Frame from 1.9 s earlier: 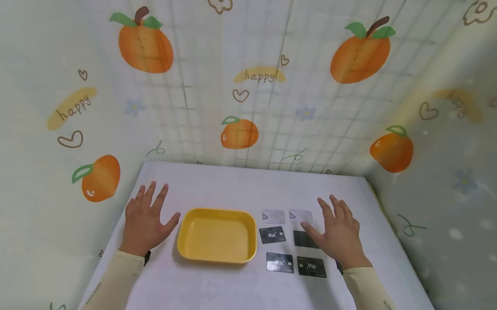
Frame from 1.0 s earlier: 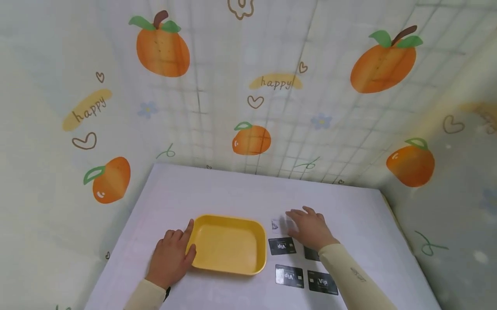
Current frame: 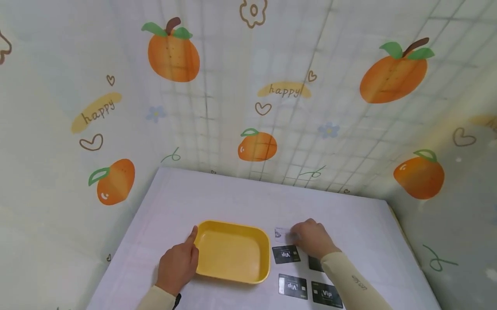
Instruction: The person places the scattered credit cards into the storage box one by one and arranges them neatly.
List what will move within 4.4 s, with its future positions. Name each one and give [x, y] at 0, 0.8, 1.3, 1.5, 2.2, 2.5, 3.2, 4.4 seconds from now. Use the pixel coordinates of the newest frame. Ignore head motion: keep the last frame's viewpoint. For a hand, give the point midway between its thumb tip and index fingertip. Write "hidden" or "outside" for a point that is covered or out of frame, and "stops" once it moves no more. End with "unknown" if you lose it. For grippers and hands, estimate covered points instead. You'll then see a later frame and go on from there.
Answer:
silver credit card: [286, 233] [286, 232] [286, 231] [286, 231] [285, 232] [281, 224] [228, 228] [207, 241]
right hand: [306, 234] [304, 230] [304, 231] [303, 231] [302, 230] [299, 223] [248, 227] [232, 241]

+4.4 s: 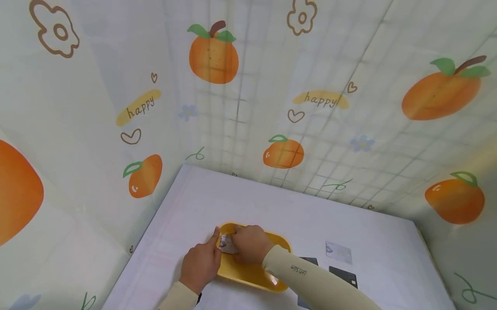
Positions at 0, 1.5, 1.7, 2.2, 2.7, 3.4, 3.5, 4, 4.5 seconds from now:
right hand: [253, 246] [304, 238] [321, 241] [340, 257] [337, 260] [325, 260] [324, 260] stops

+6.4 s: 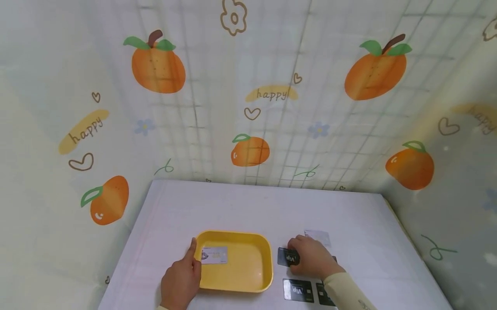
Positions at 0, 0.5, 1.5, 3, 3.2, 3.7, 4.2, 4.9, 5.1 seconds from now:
black VIP card: [290, 257] [291, 246] [245, 242] [239, 252] [239, 252] [239, 253] [241, 253] stops
right hand: [302, 255] [306, 244] [263, 241] [257, 249] [256, 249] [256, 248] [256, 247] [305, 246] [314, 250]

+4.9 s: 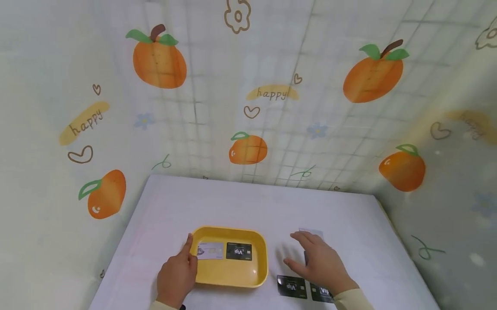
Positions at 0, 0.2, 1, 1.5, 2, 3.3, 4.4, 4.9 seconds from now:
black VIP card: [292, 287] [292, 287] [292, 287] [292, 287] [291, 286] [291, 286] [292, 285] [290, 252]
right hand: [300, 243] [310, 248] [304, 267] [301, 278] [302, 279] [302, 285] [304, 279] [300, 244]

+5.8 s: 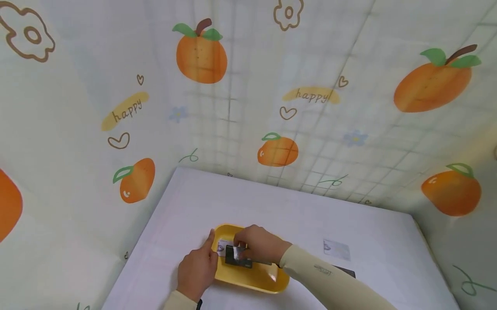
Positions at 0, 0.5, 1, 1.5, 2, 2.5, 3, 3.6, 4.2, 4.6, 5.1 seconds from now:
black VIP card: [238, 256] [231, 265] [227, 267] [227, 270] [232, 271] [247, 279] stops
right hand: [253, 249] [245, 256] [243, 262] [244, 265] [254, 260] [292, 254] [342, 271] [363, 307] outside stops

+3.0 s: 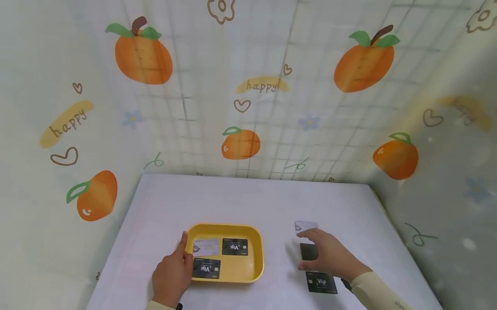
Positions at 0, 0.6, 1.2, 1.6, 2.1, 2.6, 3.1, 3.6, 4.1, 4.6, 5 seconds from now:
black VIP card: [322, 282] [322, 282] [322, 283] [322, 285] [322, 285] [322, 286] [321, 277] [306, 258] [281, 262] [275, 270] [273, 276]
yellow plastic tray: [224, 253] [224, 253] [224, 253] [224, 253] [224, 253] [224, 253] [225, 254] [238, 258] [252, 264] stops
left hand: [205, 238] [205, 239] [205, 238] [205, 238] [205, 238] [205, 239] [205, 238] [219, 241] [232, 246] stops
right hand: [310, 247] [331, 276] [335, 282] [337, 284] [336, 285] [336, 286] [337, 277] [324, 259] [301, 260] [292, 267] [290, 272]

